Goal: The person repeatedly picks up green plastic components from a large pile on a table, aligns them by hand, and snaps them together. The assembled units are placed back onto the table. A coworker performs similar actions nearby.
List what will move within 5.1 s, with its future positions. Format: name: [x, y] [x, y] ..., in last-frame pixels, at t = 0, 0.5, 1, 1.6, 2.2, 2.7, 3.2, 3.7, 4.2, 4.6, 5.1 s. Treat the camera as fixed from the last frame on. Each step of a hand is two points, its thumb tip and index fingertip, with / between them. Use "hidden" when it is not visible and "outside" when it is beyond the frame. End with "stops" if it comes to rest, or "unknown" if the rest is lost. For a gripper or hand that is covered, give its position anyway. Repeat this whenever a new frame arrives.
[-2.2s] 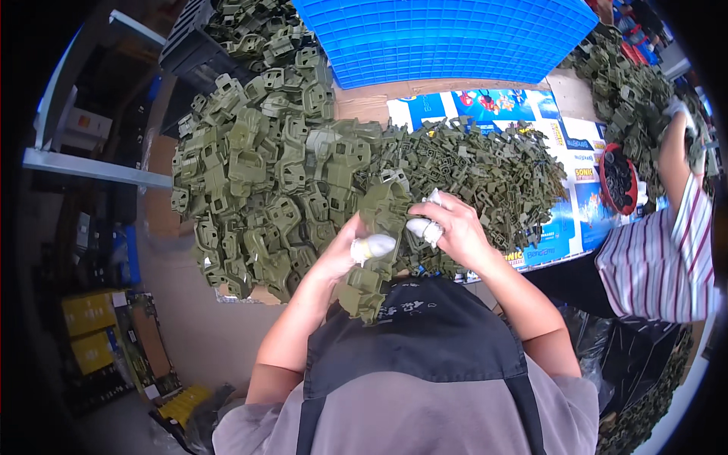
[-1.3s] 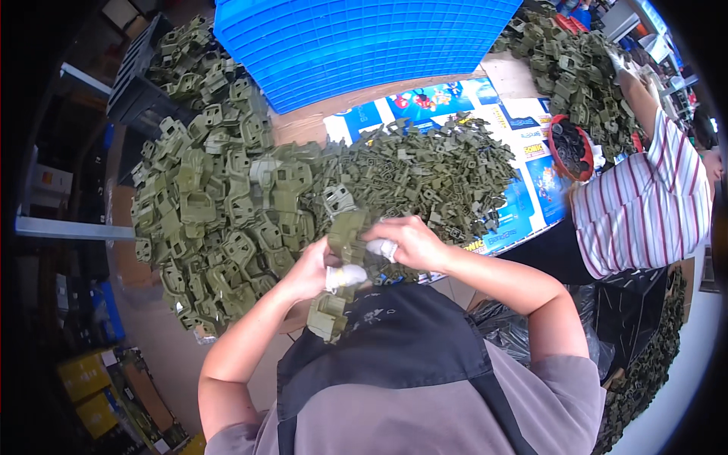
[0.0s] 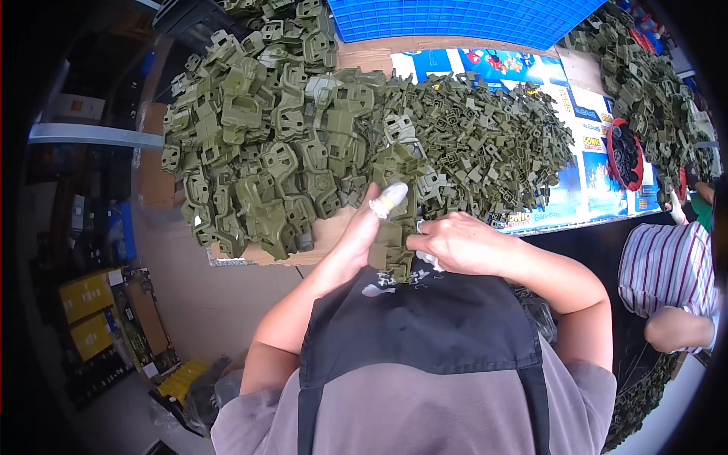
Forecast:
green plastic toy body shell: [394, 213] [394, 209] [347, 184] [354, 163] [348, 178] [395, 187] [398, 231] [401, 233] [409, 234] stops
green plastic toy body shell: [416, 157] [416, 157] [411, 145] [384, 154] [363, 164] [401, 176] [406, 224] [409, 228] [416, 230] [417, 231] [422, 229]
left hand: [394, 190]/[396, 184] [393, 188]/[396, 180] [314, 168]/[341, 152] [356, 165]/[337, 149] [373, 173]/[350, 149] [385, 201]/[315, 141] [399, 250]/[420, 206] [394, 247]/[416, 206] [411, 241]/[429, 207] [413, 243]/[425, 214] [417, 240]/[429, 210]
right hand: [436, 254]/[427, 246] [432, 256]/[413, 245] [433, 191]/[435, 150] [413, 215]/[416, 162] [401, 223]/[401, 161] [431, 216]/[440, 156] [458, 250]/[443, 199] [434, 251]/[435, 203] [440, 241]/[432, 213] [436, 242]/[428, 220] [450, 234]/[442, 206]

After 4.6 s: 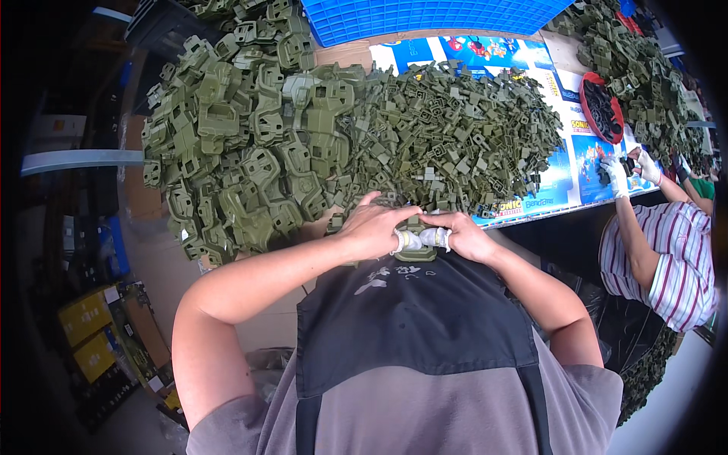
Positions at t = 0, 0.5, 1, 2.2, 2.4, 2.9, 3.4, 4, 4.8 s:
green plastic toy body shell: [400, 233] [402, 231] [399, 232] [365, 231] [365, 233] [396, 234] [398, 179] [406, 147] [404, 163]
green plastic toy body shell: [406, 230] [410, 228] [405, 227] [366, 225] [365, 227] [397, 228] [402, 174] [406, 136] [407, 154]
left hand: [403, 241]/[414, 211] [408, 238]/[417, 206] [398, 239]/[413, 210] [373, 257]/[356, 204] [377, 255]/[363, 203] [376, 247]/[361, 196] [373, 218]/[323, 154] [333, 181]/[311, 100] [382, 185]/[361, 114]
right hand: [426, 238]/[417, 216] [441, 229]/[431, 201] [426, 233]/[417, 202] [380, 236]/[357, 192] [384, 237]/[351, 202] [384, 232]/[355, 181] [402, 158]/[396, 108] [464, 149]/[473, 105] [450, 193]/[465, 145]

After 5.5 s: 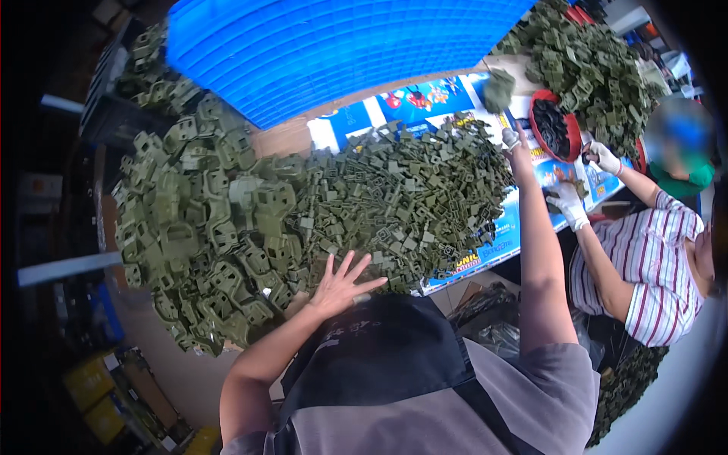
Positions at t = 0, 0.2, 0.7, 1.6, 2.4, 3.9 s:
green plastic toy body shell: [497, 91] [477, 79] stops
green plastic toy body shell: [498, 88] [479, 77] stops
pile of small green plastic parts: [404, 199] [410, 195] [393, 188] [393, 191] [391, 165] [380, 206]
left hand: [350, 294]/[383, 279] [368, 278]/[403, 264] [347, 237]/[379, 207] [339, 303]/[367, 283] [373, 295]/[381, 282] [285, 247]/[279, 217]
right hand: [507, 134]/[514, 123] [501, 195]/[518, 185] [446, 186]/[468, 159] [491, 197]/[491, 178] [478, 128]/[479, 111] [320, 268]/[322, 219]

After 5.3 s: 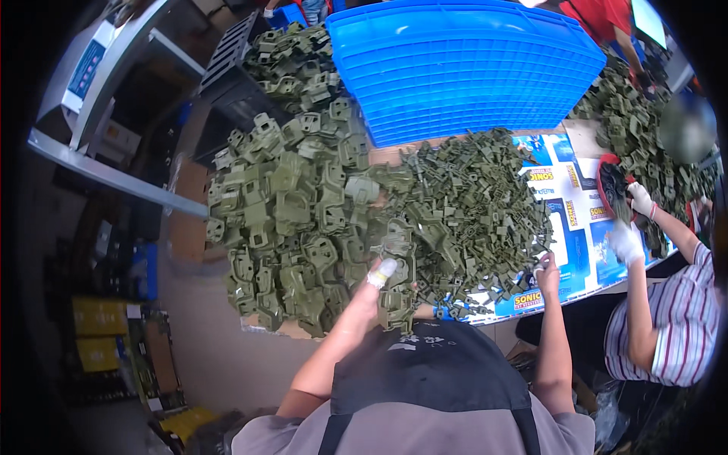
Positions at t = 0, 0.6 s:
green plastic toy body shell: [395, 275] [412, 289]
left hand: [384, 258]/[402, 260] [427, 292]/[428, 249]
right hand: [542, 271]/[544, 258] [461, 281]/[453, 262]

